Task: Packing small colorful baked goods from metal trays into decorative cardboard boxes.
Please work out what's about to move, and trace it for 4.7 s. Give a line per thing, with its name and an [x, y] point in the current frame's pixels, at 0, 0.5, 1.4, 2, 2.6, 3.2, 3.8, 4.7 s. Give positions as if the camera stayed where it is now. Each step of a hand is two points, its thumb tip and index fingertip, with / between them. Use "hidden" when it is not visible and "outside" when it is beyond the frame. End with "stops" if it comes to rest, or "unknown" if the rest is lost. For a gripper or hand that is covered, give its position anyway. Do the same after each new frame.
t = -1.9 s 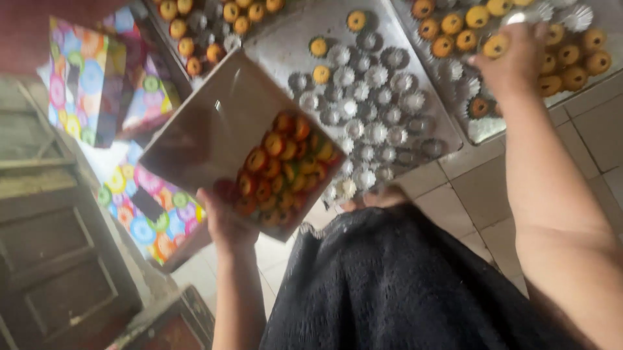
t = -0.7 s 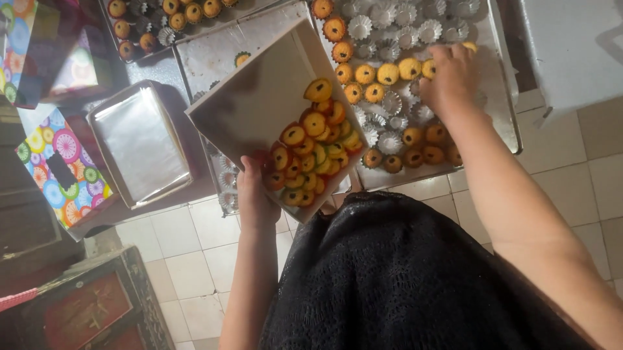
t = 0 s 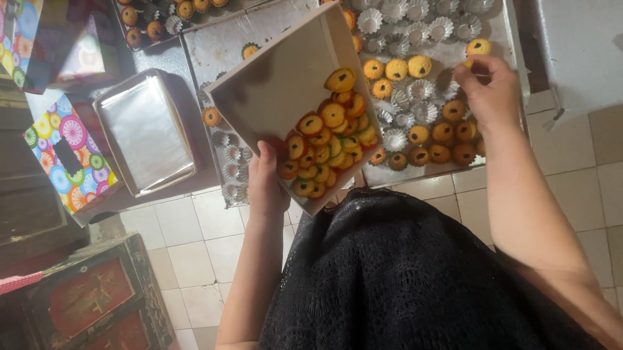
open cardboard box: [297, 107] [298, 110] [296, 102] [275, 103] [296, 98] [286, 95] [296, 104] [287, 101]
small yellow cake: [340, 81] [335, 86] [327, 94] [305, 96] [329, 86] [312, 85] [322, 88] [313, 85]
small yellow cake: [465, 67] [425, 69] [340, 73] [318, 73] [342, 64] [328, 62] [337, 66] [331, 62]
small yellow cake: [420, 66] [420, 66] [354, 88] [286, 113] [311, 105] [294, 103] [305, 104] [293, 103]
small yellow cake: [396, 70] [396, 70] [396, 70] [395, 71] [343, 104] [280, 122] [290, 124] [280, 122]
small yellow cake: [478, 49] [478, 49] [478, 49] [478, 49] [478, 49] [476, 50] [429, 44] [256, 127]
left hand: [264, 146]/[283, 124] [275, 151]/[293, 136] [273, 144]/[286, 129] [250, 149]/[270, 135] [274, 140]/[294, 135] [275, 139]/[283, 122] [268, 141]/[286, 121] [237, 148]/[270, 105]
right hand: [458, 68]/[467, 57] [327, 118]/[334, 106] [360, 95]/[359, 80] [420, 80]/[385, 60] [344, 112]/[337, 98] [463, 58]/[480, 30] [428, 58]/[434, 39] [396, 65]/[382, 52]

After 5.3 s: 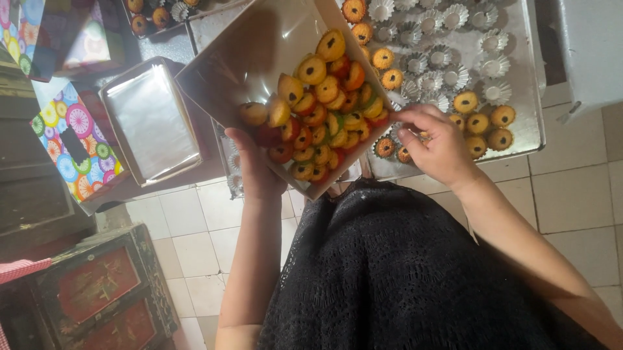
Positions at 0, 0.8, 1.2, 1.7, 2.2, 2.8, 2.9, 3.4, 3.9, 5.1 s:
open cardboard box: [287, 87] [176, 123] [112, 181] [25, 200] outside [82, 79] [94, 79] [115, 72] [63, 50] [91, 64]
small yellow cake: [311, 70] [188, 108] [116, 167] [29, 185] [9, 125] [100, 67] [113, 70] [139, 70] [85, 51] [120, 71]
small yellow cake: [331, 45] [195, 84] [115, 142] [27, 162] [18, 106] [112, 52] [125, 55] [159, 59] [105, 40] hidden
small yellow cake: [290, 88] [177, 132] [110, 191] [24, 205] outside [84, 79] [97, 81] [119, 75] [63, 57] [98, 74]
small yellow cake: [278, 111] [173, 154] [109, 213] [16, 225] outside [70, 95] [83, 94] [102, 87] [42, 69] [78, 87]
small yellow cake: [253, 114] [150, 165] [81, 232] outside outside outside [9, 82] [41, 69] outside [2, 67]
small green-bottomed cake: hidden [297, 25] [297, 25] [297, 25] [293, 30] [281, 10] [207, 15] [136, 49] [80, 29] [116, 49]
small green-bottomed cake: [256, 39] [256, 39] [256, 39] [256, 39] [256, 39] [256, 39] [256, 39] [257, 35] [259, 30] [106, 56]
left hand: [225, 128]/[285, 98] [129, 191]/[141, 129] [71, 255]/[91, 179] outside/[3, 225] outside [17, 108]/[80, 90] [29, 100]/[90, 85] [45, 81]/[101, 83] outside/[56, 49] [13, 87]/[84, 72]
right hand: [399, 130]/[392, 115] [467, 113]/[464, 100] [396, 142]/[392, 136] [283, 62]/[281, 52] [299, 35]/[307, 17] [296, 15]/outside [230, 18]/[221, 0] [175, 31]/[162, 21] [256, 39]/[265, 29] [130, 49]/[115, 36]

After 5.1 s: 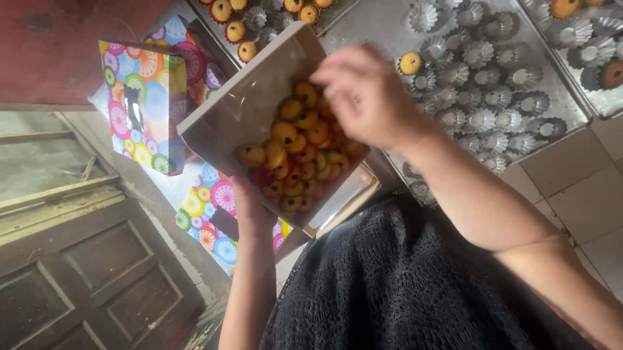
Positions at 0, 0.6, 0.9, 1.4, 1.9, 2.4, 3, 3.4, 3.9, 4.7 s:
open cardboard box: [275, 124] [253, 128] [273, 127] [295, 134] [347, 153] [478, 155] [535, 145] [527, 143] [551, 147] [559, 144]
small yellow cake: [306, 119] [281, 120] [298, 124] [333, 131] [380, 142] [509, 140] [565, 131] [558, 128] [588, 133] [601, 129]
small yellow cake: hidden [295, 95] [313, 98] [350, 105] [401, 115] [535, 111] [593, 101] [585, 99] [620, 106] outside
small yellow cake: [284, 132] [261, 136] hidden hidden hidden hidden hidden hidden hidden hidden
small yellow cake: [274, 154] [253, 156] [278, 150] [306, 164] [344, 183] [469, 183] [523, 174] [518, 170] hidden hidden
small yellow cake: [250, 156] [228, 160] [253, 153] [271, 162] [320, 187] [444, 188] [500, 180] [495, 175] [517, 174] [523, 173]
small green-bottomed cake: [306, 93] [275, 96] [295, 100] [337, 108] [396, 120] [538, 115] [607, 104] [597, 100] outside outside
small green-bottomed cake: [290, 108] [263, 112] [289, 105] [321, 116] [365, 131] [494, 129] [552, 119] [545, 117] [575, 120] [587, 117]
small green-bottomed cake: [410, 63] [416, 61] [312, 105] [326, 128] [341, 152] [468, 150] [526, 140] [520, 136] [549, 138] [560, 138]
small dark green cake: hidden hidden hidden hidden hidden outside [622, 81] outside outside [523, 148]
left hand: [233, 179]/[254, 140] [210, 187]/[240, 145] [240, 173]/[263, 134] [283, 155]/[300, 106] [332, 214]/[318, 132] [445, 219]/[443, 163] [494, 199]/[500, 164] [493, 194]/[491, 159] [513, 189]/[521, 167] [552, 180]/[508, 173]
right hand: [341, 81]/[325, 73] [414, 68]/[416, 43] [319, 104]/[310, 93] [294, 143]/[286, 130] outside outside [620, 92]/outside outside outside [621, 79]/outside

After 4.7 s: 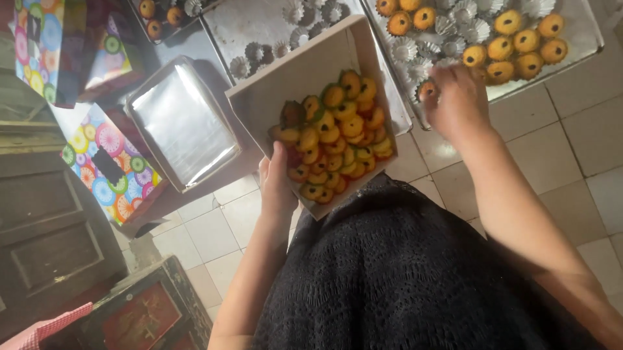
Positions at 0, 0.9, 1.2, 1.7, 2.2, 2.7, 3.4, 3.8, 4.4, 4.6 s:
open cardboard box: [314, 115] [315, 112] [303, 114] [302, 118] [306, 120] [326, 123] [262, 133] [191, 116] [223, 57] [239, 44]
small yellow cake: [366, 89] [368, 89] [355, 88] [353, 88] [358, 86] hidden hidden hidden hidden hidden
small yellow cake: [285, 133] [286, 132] [275, 134] [272, 135] [275, 134] hidden hidden hidden hidden hidden
small green-bottomed cake: [349, 84] [352, 82] [338, 82] [336, 81] [341, 80] hidden hidden hidden hidden hidden
small green-bottomed cake: [333, 95] [334, 94] [321, 94] [319, 94] [323, 92] hidden hidden hidden hidden hidden
small green-bottomed cake: [311, 108] [313, 105] [301, 106] [298, 106] [301, 105] hidden hidden hidden hidden hidden
small dark green cake: [292, 114] [294, 110] [282, 113] [278, 112] [280, 111] [258, 120] [230, 131] [216, 98] [196, 52] [210, 41]
small dark green cake: [427, 92] [420, 102] [424, 102] [435, 100] [461, 73] [354, 103] [214, 142] [144, 134] [183, 64] [196, 55]
left hand: [284, 134]/[293, 139] [287, 130]/[305, 132] [271, 127]/[291, 129] [256, 138]/[286, 133] [257, 146]/[286, 136] [270, 154]/[303, 147] [203, 154]/[245, 147] [130, 151]/[169, 116] [167, 80]/[208, 69] [185, 72]/[223, 62]
right hand: [427, 96]/[429, 73] [421, 98]/[425, 92] [408, 114]/[422, 90] [414, 111]/[430, 86] [434, 78]/[448, 66] [268, 150]/[273, 132] [375, 68]/[374, 63] outside outside outside

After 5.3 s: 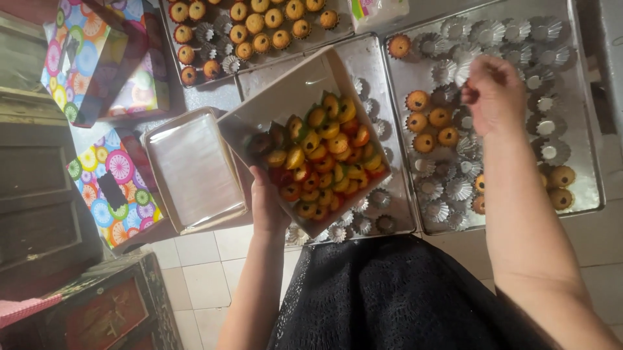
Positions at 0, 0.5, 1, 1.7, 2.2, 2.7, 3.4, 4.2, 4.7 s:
open cardboard box: [306, 138] [322, 139] [302, 139] [318, 133] [297, 134] [304, 135] [304, 160] [194, 188] [134, 182]
small dark green cake: [277, 134] [303, 132] [283, 132] [303, 125] [278, 128] [289, 129] [285, 150] hidden hidden
small dark green cake: [259, 143] [284, 138] [264, 140] [283, 133] [260, 135] [269, 136] [267, 158] hidden hidden
small orange cake: [470, 93] [340, 91] [329, 92] [326, 88] [325, 85] [336, 88] [328, 112] [221, 134] [165, 146]
small orange cake: [417, 100] [417, 100] [422, 106] [327, 94] [309, 101] [319, 103] [312, 127] [204, 146] [148, 156]
small orange cake: [398, 46] [398, 46] [398, 46] [398, 46] [404, 52] [416, 60] [443, 64] [200, 157] [136, 157]
left hand: [253, 168]/[281, 144] [279, 167]/[299, 147] [257, 162]/[285, 148] [276, 162]/[299, 147] [256, 166]/[278, 149] [266, 165]/[287, 158] [261, 184]/[285, 166] [151, 194]/[180, 200] [86, 200]/[124, 195]
right hand: [473, 67]/[479, 60] [339, 103]/[350, 90] [419, 108]/[419, 90] [331, 105]/[327, 95] [401, 64]/[406, 40] [400, 74]/[426, 50] [426, 68]/[444, 50] [198, 169]/[200, 158] [131, 194]/[119, 167]

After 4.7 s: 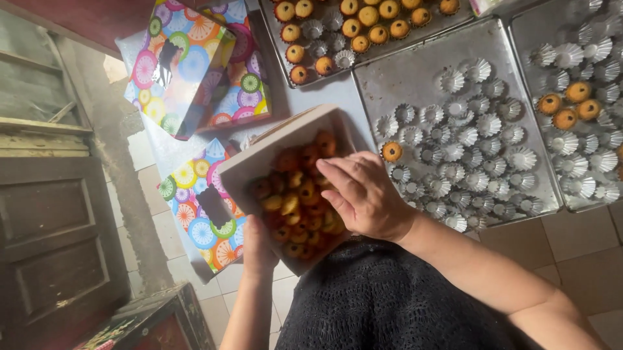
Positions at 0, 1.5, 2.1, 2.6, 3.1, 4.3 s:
open cardboard box: [292, 187] [252, 173] [261, 162] [223, 176] [221, 172] [342, 202]
small orange cake: [325, 144] [263, 126] [249, 127] [237, 128] [234, 125] [376, 134]
small orange cake: [309, 156] [252, 141] [238, 144] [227, 145] [225, 142] [350, 154]
small orange cake: [287, 160] [231, 151] [217, 154] [204, 157] [203, 152] [325, 175]
small red-bottomed cake: [324, 66] [325, 64] [265, 113] [192, 171] [193, 167] [291, 168]
small red-bottomed cake: [290, 33] [290, 33] [290, 33] [285, 10] [289, 10] [265, 191]
left hand: [248, 211]/[279, 203] [208, 214]/[230, 183] [226, 201]/[252, 192] [182, 223]/[198, 184] [183, 216]/[204, 187] [265, 249]/[310, 192]
right hand: [325, 193]/[320, 163] [322, 74]/[324, 54] [228, 165]/[235, 147] [286, 16]/[289, 2] [279, 9]/outside [444, 222]/[416, 192]

